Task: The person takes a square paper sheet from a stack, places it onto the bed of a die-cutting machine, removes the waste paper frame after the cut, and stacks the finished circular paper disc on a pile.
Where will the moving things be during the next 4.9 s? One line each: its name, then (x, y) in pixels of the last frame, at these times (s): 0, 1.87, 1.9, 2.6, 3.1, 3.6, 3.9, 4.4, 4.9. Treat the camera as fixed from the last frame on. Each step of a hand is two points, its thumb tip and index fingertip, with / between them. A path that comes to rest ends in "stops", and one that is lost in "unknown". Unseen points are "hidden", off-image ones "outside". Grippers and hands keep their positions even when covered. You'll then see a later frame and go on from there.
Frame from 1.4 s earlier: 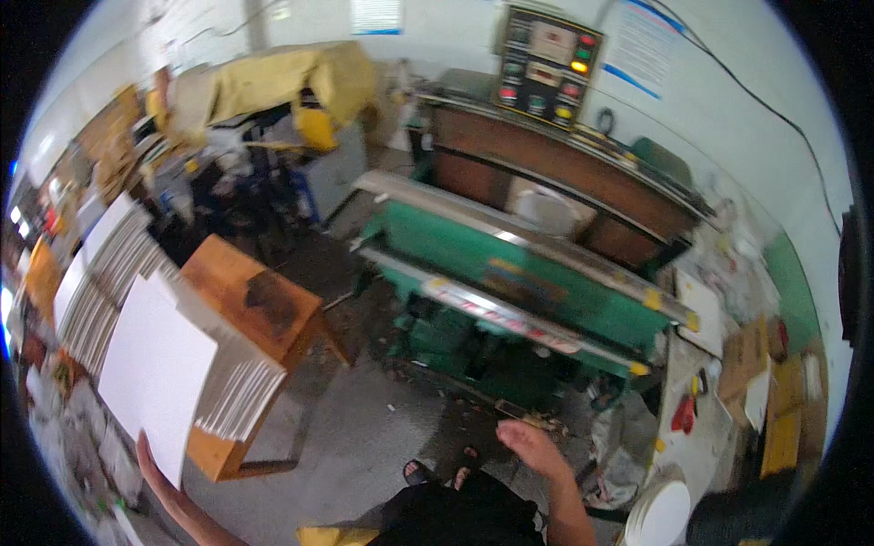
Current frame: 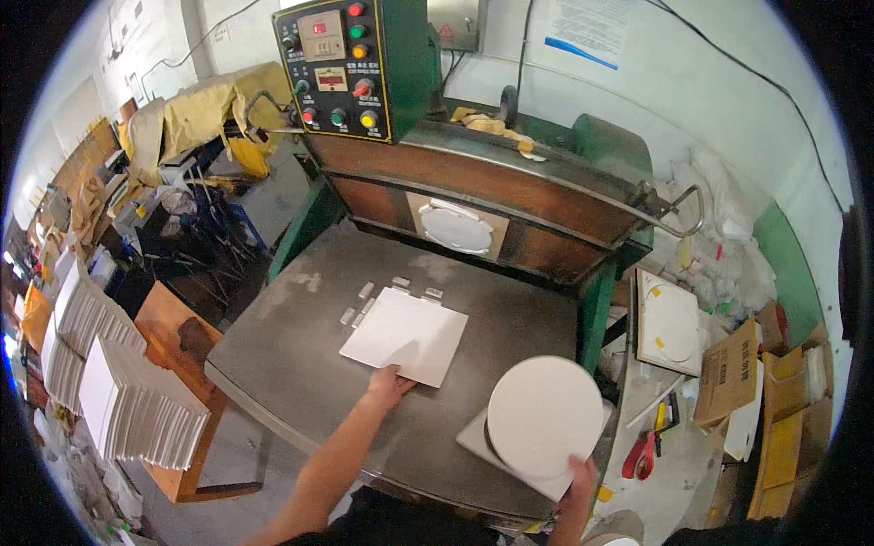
white paper disc: (545, 416) outside outside outside stops
white paper waste frame: (478, 437) outside outside hidden hidden hidden hidden hidden hidden
white paper sheet cut into a disc: (404, 336) (421, 321) (421, 321) (421, 321) (421, 321) (421, 321) (421, 321) (421, 321) (412, 329)
white paper sheet cut into a disc: hidden hidden hidden (96, 404) (105, 389) (103, 429) (94, 416) (290, 459) (355, 460)
left hand: (402, 367)/(407, 363) outside outside (277, 436)/(277, 429) (104, 437)/(108, 441) (110, 477)/(117, 468) (93, 463)/(97, 456) (248, 476)/(256, 460) (316, 479)/(327, 469)
right hand: (572, 460)/(576, 444) outside outside outside (428, 501)/(429, 498) (434, 509)/(437, 516) (413, 514)/(421, 513) (481, 379)/(485, 377) (445, 343)/(446, 343)

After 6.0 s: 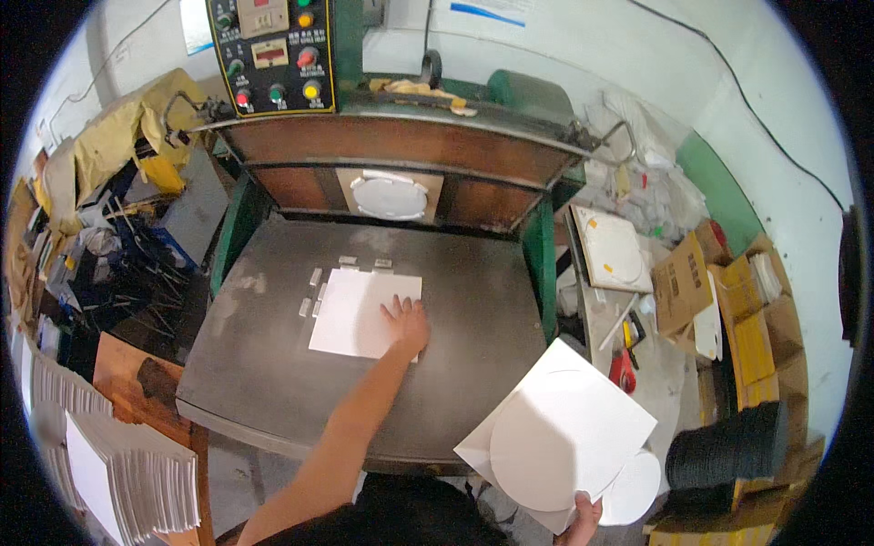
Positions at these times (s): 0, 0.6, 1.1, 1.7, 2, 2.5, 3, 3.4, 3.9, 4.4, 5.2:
white paper sheet cut into a disc: (557, 434) (570, 516) outside (638, 490) (638, 487) hidden hidden hidden (629, 481) stops
white paper sheet cut into a disc: hidden hidden hidden hidden hidden (97, 501) (92, 488) (118, 533) (100, 485) (252, 476) (279, 450)
white paper sheet cut into a disc: hidden hidden hidden hidden hidden hidden hidden hidden hidden (263, 460) (286, 436)
left hand: (423, 318)/(413, 301) (534, 482)/(528, 483) (578, 535)/(575, 530) (607, 472)/(605, 464) (594, 468)/(587, 460) (199, 511)/(191, 503) (125, 545)/(124, 541) unknown
right hand: (579, 494)/(590, 480) outside outside outside outside (508, 482)/(504, 489) (447, 461)/(445, 473) (453, 473)/(451, 484) (401, 492)/(394, 486) (361, 412)/(350, 409) (418, 306)/(415, 299)

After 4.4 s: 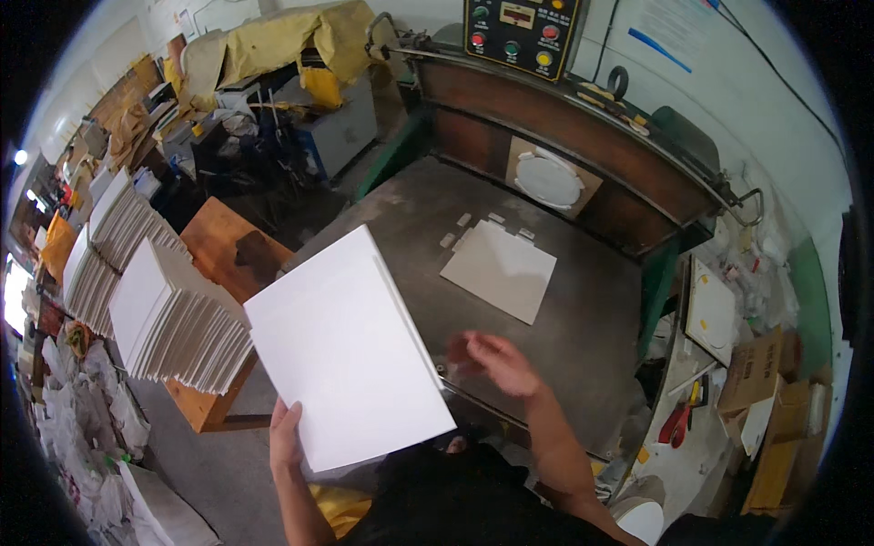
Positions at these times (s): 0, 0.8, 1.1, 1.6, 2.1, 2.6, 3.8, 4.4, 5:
white paper sheet cut into a disc: (500, 270) (519, 262) (635, 377) outside outside outside (634, 535) stops
white paper sheet cut into a disc: (348, 355) (388, 343) (408, 340) (544, 413) (607, 474) (628, 498) (592, 482) (591, 493) (430, 439)
white paper sheet cut into a disc: (355, 349) (391, 339) (411, 336) (530, 391) (580, 428) (603, 450) (572, 452) (582, 428) (232, 328)
left hand: (298, 406)/(298, 384) (369, 393)/(371, 372) (373, 375)/(381, 359) (495, 400)/(508, 382) (569, 465)/(581, 442) (590, 487)/(599, 462) (538, 474)/(544, 454) (506, 502)/(513, 477) (158, 356)/(169, 364)
right hand: (484, 341)/(470, 337) (554, 282)/(553, 276) (647, 430)/(650, 418) outside outside outside outside (551, 531)/(557, 516) (490, 475)/(488, 455)

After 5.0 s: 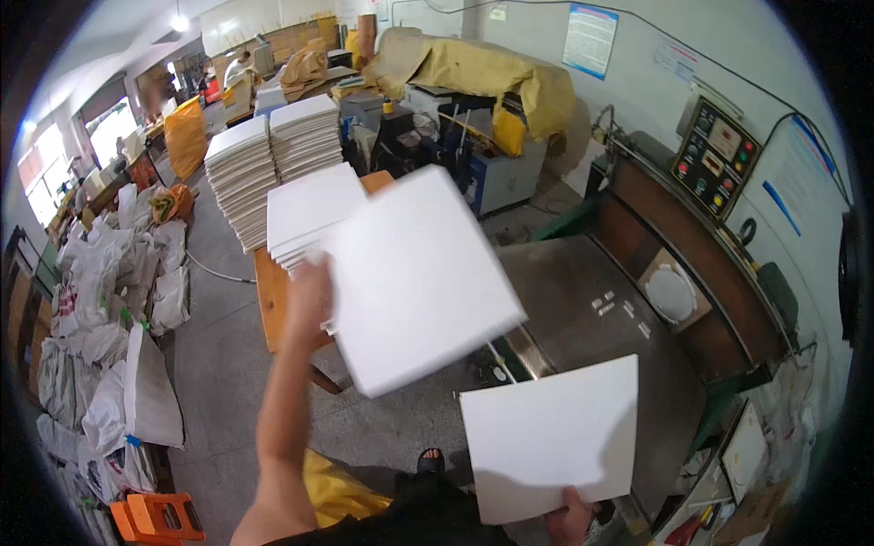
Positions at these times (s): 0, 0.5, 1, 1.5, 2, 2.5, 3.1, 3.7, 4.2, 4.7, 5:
white paper sheet cut into a disc: (552, 437) (621, 428) (616, 373) (602, 351) (617, 344) stops
white paper sheet cut into a disc: (421, 280) (295, 218) (328, 210) (328, 210) (328, 210) (328, 210) (310, 217) (318, 208) (316, 211) (296, 223) (289, 226)
bunch of square white paper sheets: (311, 212) (311, 212) (311, 212) (311, 212) (311, 212) (311, 212) (315, 223) (322, 219) (319, 223) (323, 221) (330, 214)
left hand: (329, 261)/(330, 275) (258, 204)/(252, 203) (216, 279)/(210, 267) (373, 446)/(362, 441) (589, 347)/(588, 350) (401, 289)/(413, 291) (274, 221)/(261, 212) (271, 208)/(273, 192) (269, 210)/(270, 192) (249, 230)/(255, 219) (242, 226)/(248, 215)
right hand: (572, 488)/(571, 475) (648, 468)/(644, 464) (635, 388)/(642, 390) (630, 365)/(640, 368) (645, 375)/(641, 380) (601, 348)/(596, 348) (369, 238)/(381, 227) (361, 241)/(384, 225) (368, 218)/(376, 213) (343, 247)/(349, 235) (338, 250)/(340, 256)

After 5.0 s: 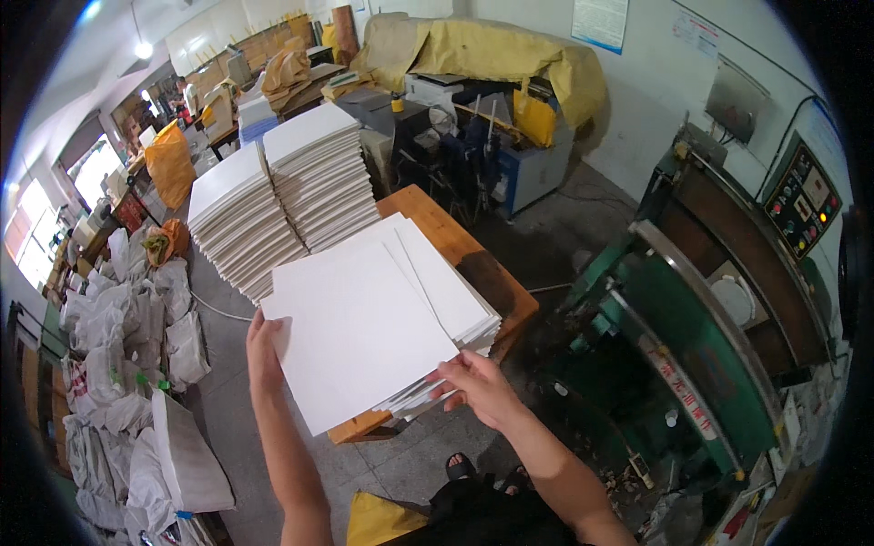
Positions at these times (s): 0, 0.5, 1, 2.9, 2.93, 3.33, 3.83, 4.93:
white paper sheet cut into a disc: (705, 372) (705, 372) (705, 372) (750, 515) (750, 515) hidden outside outside
white paper waste frame: hidden hidden hidden (729, 511) (729, 511) (734, 528) outside hidden
white paper sheet cut into a disc: (358, 334) (380, 379) (633, 402) (691, 369) (689, 369) (768, 369) hidden hidden
left hand: (278, 327)/(280, 305) (277, 403)/(291, 389) (568, 453)/(549, 427) (706, 390)/(704, 372) (705, 391)/(703, 371) (758, 416)/(765, 406) outside outside
right hand: (446, 367)/(443, 366) (447, 393)/(444, 389) (657, 424)/(643, 421) (748, 536)/(742, 533) (749, 535)/(743, 533) unknown

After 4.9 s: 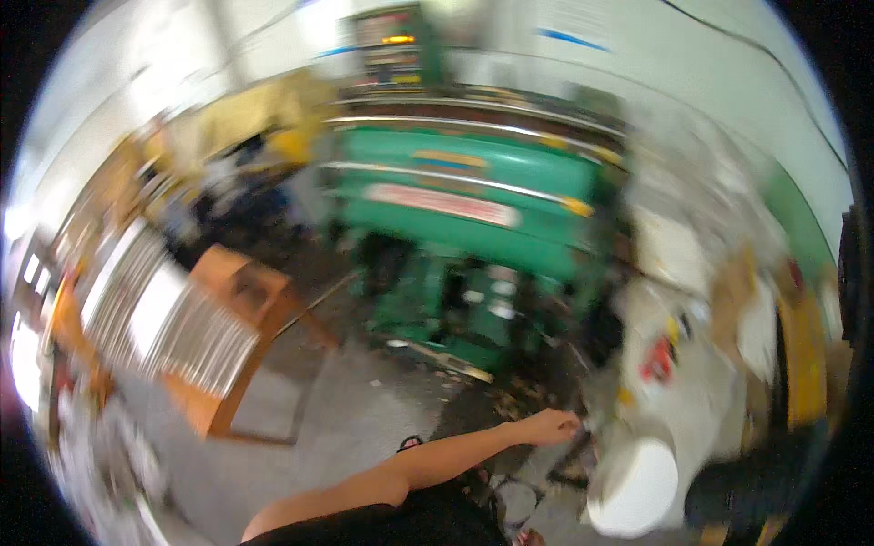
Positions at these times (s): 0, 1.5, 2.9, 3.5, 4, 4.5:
white paper sheet cut into a disc: hidden (427, 242) (540, 376) (560, 469) (650, 489) (638, 480)
white paper waste frame: hidden hidden hidden (593, 508) outside hidden
square white paper sheet: hidden (240, 353) (435, 244) (466, 249) hidden hidden
left hand: (571, 433)/(575, 427) (208, 380)/(214, 384) (479, 267)/(476, 250) (526, 430)/(535, 429) (622, 468)/(622, 462) (573, 439)/(576, 432)
right hand: (517, 522)/(513, 523) (469, 256)/(471, 261) (560, 454)/(580, 453) (533, 532)/(538, 522) outside (503, 521)/(499, 530)

